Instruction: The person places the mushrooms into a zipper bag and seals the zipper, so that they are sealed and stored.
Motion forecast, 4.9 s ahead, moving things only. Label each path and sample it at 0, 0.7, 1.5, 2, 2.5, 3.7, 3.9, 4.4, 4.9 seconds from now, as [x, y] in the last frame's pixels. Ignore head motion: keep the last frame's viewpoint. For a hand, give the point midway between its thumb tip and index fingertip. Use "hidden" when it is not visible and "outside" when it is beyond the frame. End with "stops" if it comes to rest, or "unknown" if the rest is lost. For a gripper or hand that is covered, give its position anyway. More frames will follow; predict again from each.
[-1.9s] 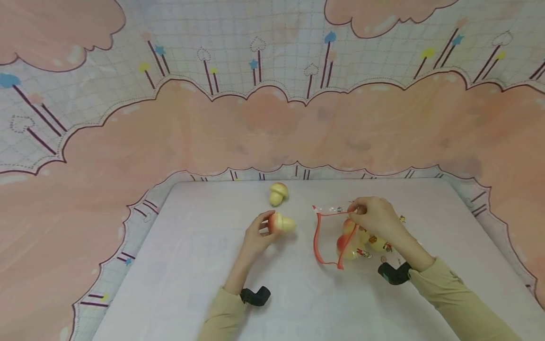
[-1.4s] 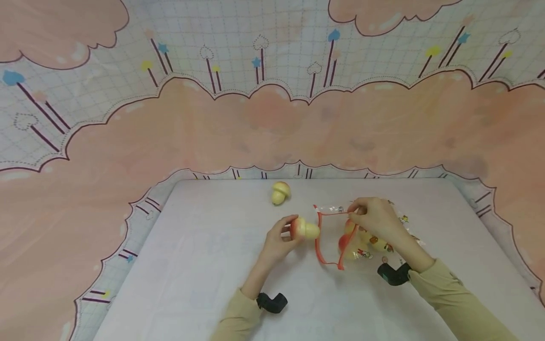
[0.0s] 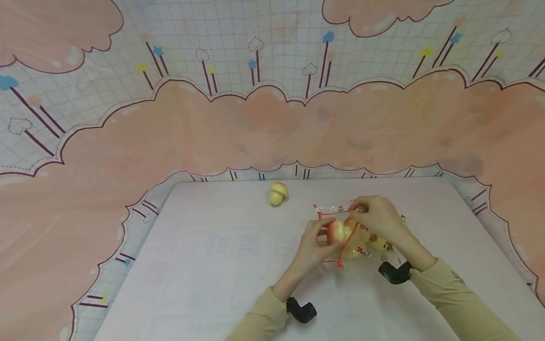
yellow toy mushroom with red-tipped cap: [338, 232] [348, 230] [354, 227] hidden hidden hidden hidden hidden hidden
left hand: [333, 231] [336, 229] [336, 235] [327, 232] [314, 228] [278, 205] [274, 202] [267, 196] [263, 189]
right hand: [345, 212] [346, 211] [347, 209] [348, 209] [348, 209] [352, 204] [351, 206] [350, 208] [349, 210]

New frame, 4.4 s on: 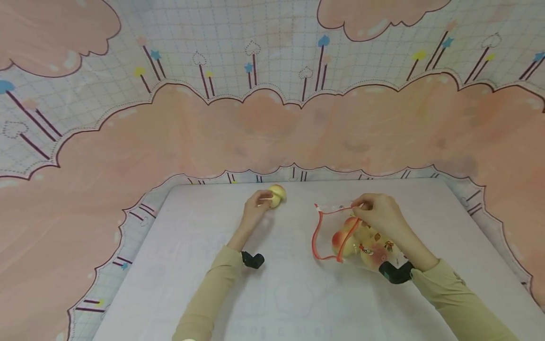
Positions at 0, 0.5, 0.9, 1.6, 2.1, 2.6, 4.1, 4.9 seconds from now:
yellow toy mushroom with red-tipped cap: [277, 195] [277, 195] [277, 195] [276, 195] [276, 196] [275, 197] [282, 205] [305, 224]
left hand: [265, 198] [261, 191] [261, 188] [269, 188] [270, 188] [270, 189] [275, 199] [298, 220]

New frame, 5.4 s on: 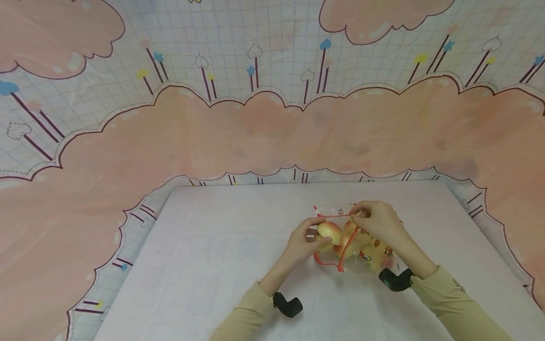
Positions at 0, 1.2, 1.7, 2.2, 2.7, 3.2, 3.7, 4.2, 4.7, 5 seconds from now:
yellow toy mushroom with red-tipped cap: [329, 234] [347, 241] hidden hidden hidden hidden hidden hidden hidden hidden
left hand: [323, 229] [340, 235] [339, 236] [338, 238] [329, 236] [322, 236] [314, 237] [307, 235] [301, 232] [297, 230]
right hand: [345, 216] [344, 217] [344, 217] [342, 218] [338, 220] [334, 224] [331, 229] [327, 231] [324, 234] [322, 236]

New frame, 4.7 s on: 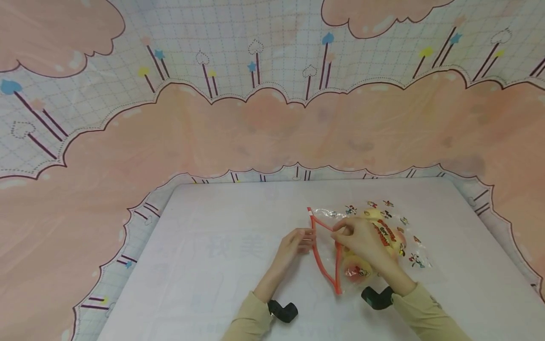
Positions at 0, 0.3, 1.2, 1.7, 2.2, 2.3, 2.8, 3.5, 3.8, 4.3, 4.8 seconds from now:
left hand: [303, 230] [300, 228] [294, 216] [295, 218] [295, 220] [295, 220] [297, 217] [300, 216] [301, 216] [303, 214] [304, 212]
right hand: [327, 233] [325, 234] [325, 237] [335, 226] [330, 214] [328, 212] [318, 204] [308, 202] [303, 202] [300, 206] [302, 207]

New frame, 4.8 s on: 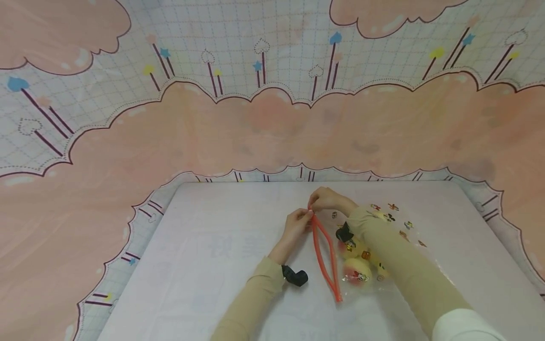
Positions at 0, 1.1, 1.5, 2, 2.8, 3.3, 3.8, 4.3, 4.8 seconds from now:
right hand: [305, 208] [311, 202] stops

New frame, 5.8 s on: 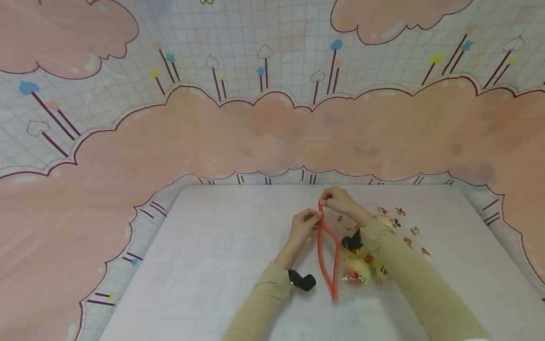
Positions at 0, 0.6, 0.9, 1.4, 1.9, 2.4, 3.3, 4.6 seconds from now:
left hand: [316, 215] [317, 216] [318, 217] [318, 220] [318, 222] [318, 224] [319, 225] [319, 229]

